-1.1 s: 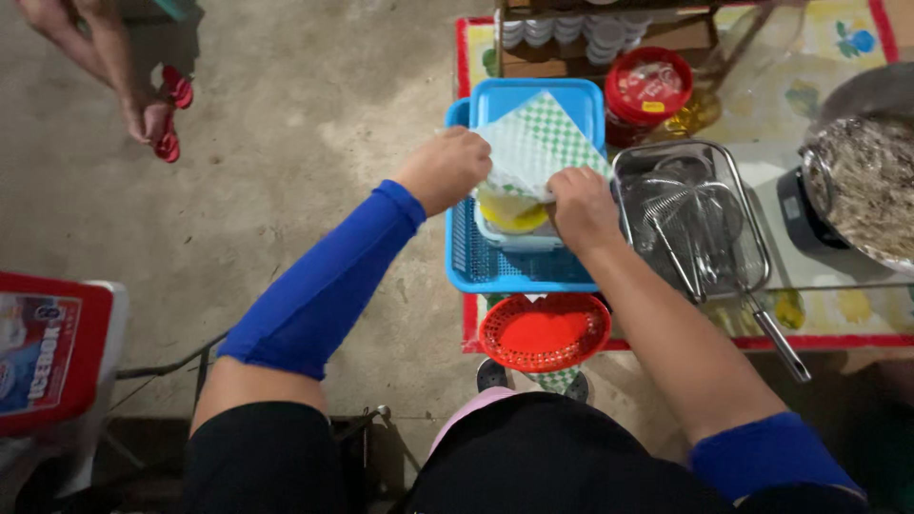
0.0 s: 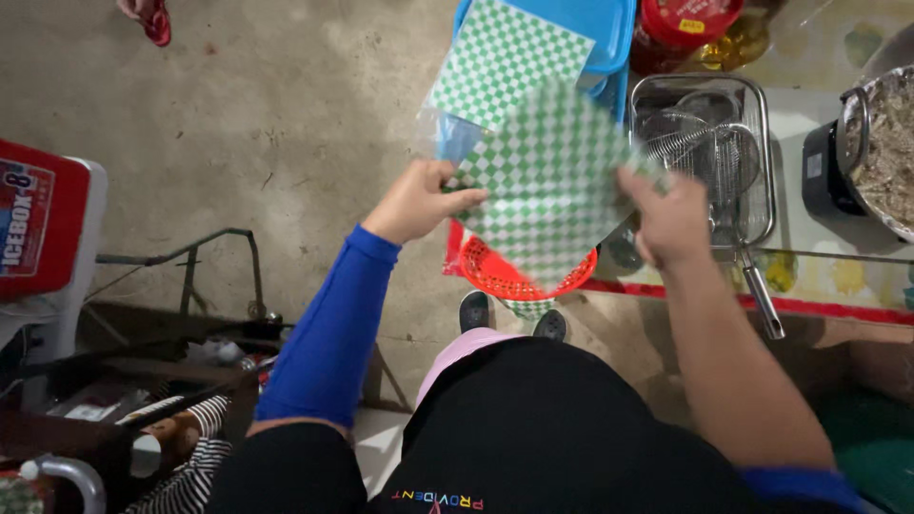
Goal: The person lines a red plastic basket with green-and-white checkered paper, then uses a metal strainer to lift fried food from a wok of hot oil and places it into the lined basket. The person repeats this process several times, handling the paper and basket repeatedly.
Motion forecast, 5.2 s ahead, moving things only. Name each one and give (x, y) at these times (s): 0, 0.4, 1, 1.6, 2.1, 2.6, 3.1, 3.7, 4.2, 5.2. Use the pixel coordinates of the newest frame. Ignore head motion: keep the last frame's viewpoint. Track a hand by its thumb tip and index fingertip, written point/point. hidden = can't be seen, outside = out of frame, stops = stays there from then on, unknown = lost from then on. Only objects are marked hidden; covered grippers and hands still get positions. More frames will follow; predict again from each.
green-and-white checkered paper sheet: (550, 186) (523, 251) (525, 251) (530, 268) (531, 264) (527, 268) stops
left hand: (478, 199)/(456, 204) (464, 251)/(450, 249) (523, 272)/(531, 262) (517, 280)/(535, 267) (520, 276)/(531, 256) (512, 276)/(522, 241) (514, 279)/(527, 246) (478, 239)/(477, 239) (472, 238)/(469, 241) (471, 249)/(462, 246)
right hand: (623, 180)/(619, 178) (584, 255)/(593, 257) (586, 260)/(596, 262) (582, 257)/(592, 253) (542, 263)/(536, 241) (533, 273)/(530, 261) (542, 291)/(539, 241) (558, 266)/(566, 237) (610, 272)/(614, 261) (603, 253)/(597, 261)

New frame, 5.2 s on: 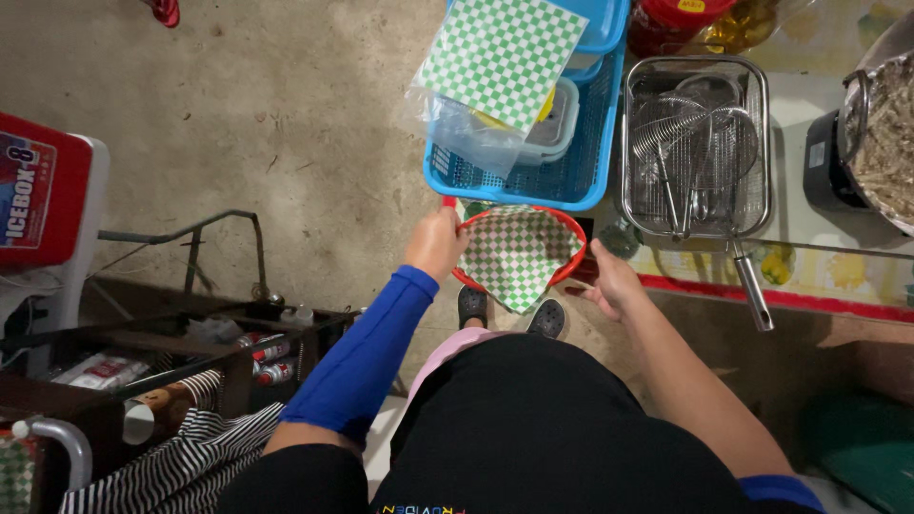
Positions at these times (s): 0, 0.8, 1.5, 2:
green-and-white checkered paper sheet: (517, 256) (423, 260) (509, 254) (511, 256)
red oval plastic basket: (520, 248) (428, 258) (512, 256) (513, 248)
left hand: (462, 232)/(453, 229) (362, 263)/(359, 262) (459, 239)/(453, 235) (454, 225)/(454, 219)
right hand: (597, 241)/(592, 249) (575, 243)/(577, 239) (594, 240)/(574, 225) (597, 237)/(579, 227)

